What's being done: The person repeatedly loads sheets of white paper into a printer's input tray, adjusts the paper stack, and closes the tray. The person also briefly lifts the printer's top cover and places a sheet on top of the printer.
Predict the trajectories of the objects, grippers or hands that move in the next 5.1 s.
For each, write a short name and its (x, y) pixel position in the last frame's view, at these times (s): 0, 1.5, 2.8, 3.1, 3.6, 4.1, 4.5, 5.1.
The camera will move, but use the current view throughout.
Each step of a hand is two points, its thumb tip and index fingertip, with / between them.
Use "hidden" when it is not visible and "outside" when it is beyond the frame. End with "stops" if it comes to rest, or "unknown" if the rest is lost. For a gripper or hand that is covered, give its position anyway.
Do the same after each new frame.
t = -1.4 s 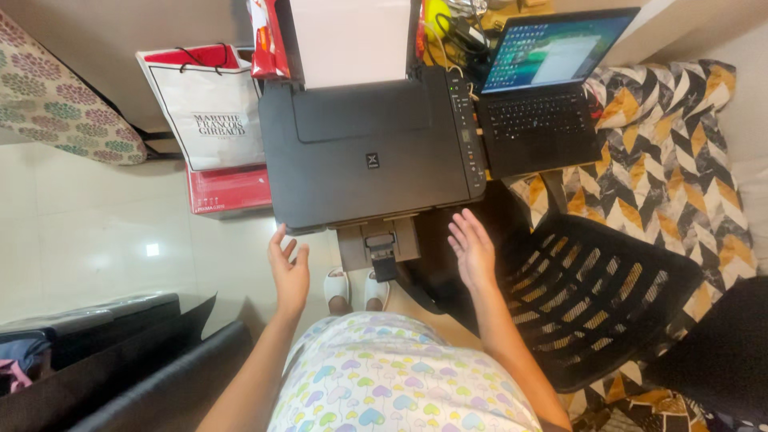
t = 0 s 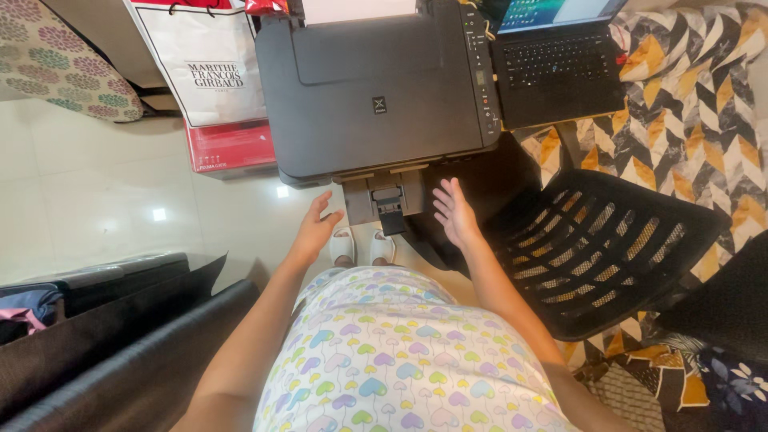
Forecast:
white paper sheet: hidden (387, 199) (352, 107) stops
white paper sheet: hidden hidden hidden hidden (381, 174) (387, 194) (388, 204) (395, 190)
left hand: (340, 213)/(328, 192) (390, 245)/(397, 214) (286, 121)/(271, 100) (286, 127)/(264, 85) (333, 169)/(340, 163) (354, 231)/(360, 219) (377, 253)/(385, 227) (355, 210)/(366, 207)
right hand: (457, 182)/(443, 182) (434, 207)/(442, 184) (475, 170)/(460, 164) (469, 176)/(458, 171) (461, 179)/(456, 175) (439, 197)/(451, 195) (432, 215)/(443, 200) (468, 183)/(463, 184)

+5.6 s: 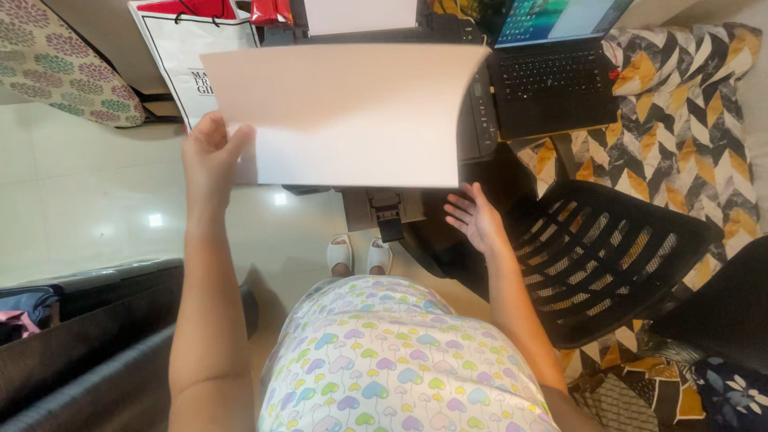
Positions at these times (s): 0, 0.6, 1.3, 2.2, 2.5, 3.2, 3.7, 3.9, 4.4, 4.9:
white paper sheet: hidden hidden (380, 179) (388, 212) (387, 205) (361, 146) (339, 116) (344, 116) (353, 119) (353, 119)
left hand: (247, 128)/(243, 113) (272, 137)/(251, 107) (300, 154)/(302, 143) (374, 249)/(379, 230) (373, 240)/(383, 221) (276, 147)/(264, 128) (270, 139)/(258, 120) (276, 147)/(253, 117) (293, 154)/(294, 135) (358, 216)/(365, 210)
right hand: (478, 185)/(461, 186) (465, 188)/(451, 189) (460, 188)/(448, 188) (427, 229)/(443, 213) (432, 212)/(437, 195) (472, 188)/(460, 189) (458, 190)/(448, 189) (454, 191)/(445, 189) (453, 192)/(445, 189) (451, 193)/(453, 187)

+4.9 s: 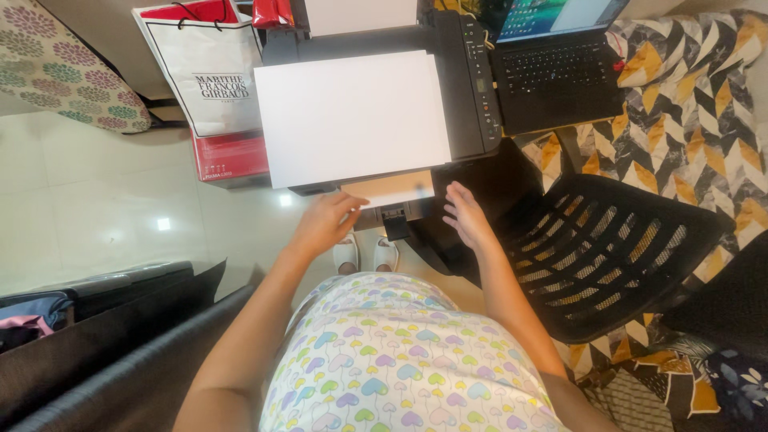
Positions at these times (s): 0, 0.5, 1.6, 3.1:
white paper sheet: (389, 188) (391, 209) (368, 131) (352, 121)
left hand: (357, 212)/(364, 206) (368, 243)/(377, 229) (279, 139)/(277, 123) (334, 182)/(337, 174)
right hand: (451, 189)/(453, 184) (436, 216)/(449, 207) (473, 187)/(463, 187) (451, 187)/(448, 187)

